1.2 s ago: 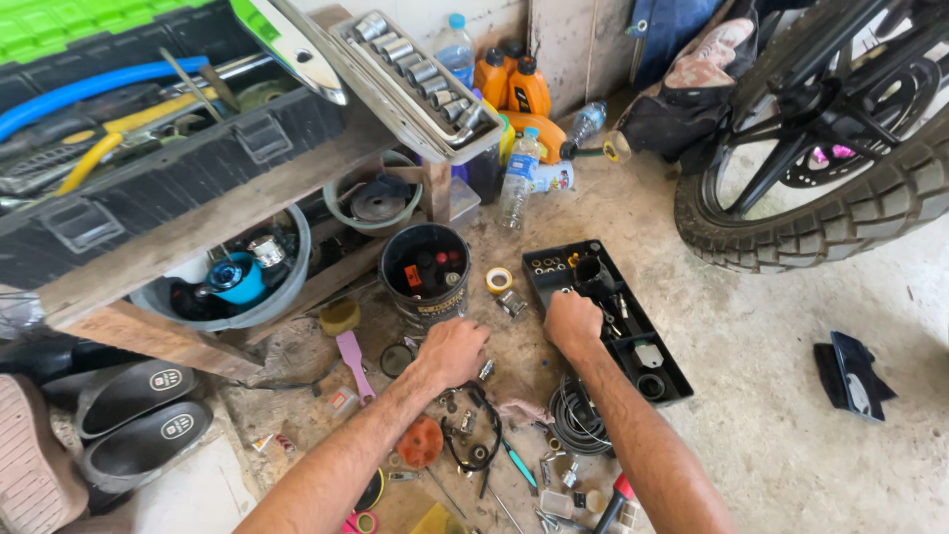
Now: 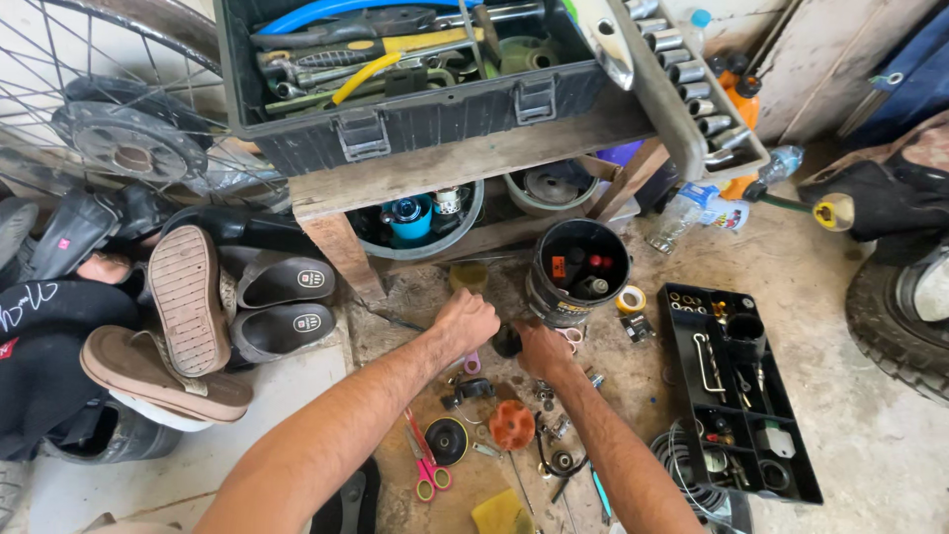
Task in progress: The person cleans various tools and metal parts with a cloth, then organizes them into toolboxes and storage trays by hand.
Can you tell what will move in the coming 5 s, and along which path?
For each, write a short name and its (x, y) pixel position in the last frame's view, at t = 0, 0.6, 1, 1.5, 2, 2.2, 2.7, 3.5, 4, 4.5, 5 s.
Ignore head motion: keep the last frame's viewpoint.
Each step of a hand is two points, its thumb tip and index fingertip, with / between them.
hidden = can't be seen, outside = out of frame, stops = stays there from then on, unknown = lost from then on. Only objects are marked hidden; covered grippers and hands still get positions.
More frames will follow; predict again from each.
round black plastic cap: (507, 341) (507, 343) (515, 326) (550, 304) (585, 254) (588, 258) (580, 265) (579, 256) hidden hidden hidden
left hand: (471, 334)/(474, 330) (470, 343)/(473, 337) (500, 315)/(489, 325) (550, 300)/(533, 314) (562, 269)/(548, 255) (558, 287)/(550, 276) (551, 291)/(546, 283) (565, 304)/(559, 294) (612, 329)/(606, 316) (689, 371)/(684, 348) (830, 433)/(819, 393)
right hand: (526, 353)/(514, 321) (514, 363)/(508, 320) (514, 349)/(520, 302) (540, 331)/(552, 279) (569, 257)/(596, 236) (568, 267)/(599, 248) (571, 281)/(593, 255) (590, 285)/(603, 259) (639, 302)/(653, 273) (762, 340)/(782, 302) (872, 370)/(897, 335)

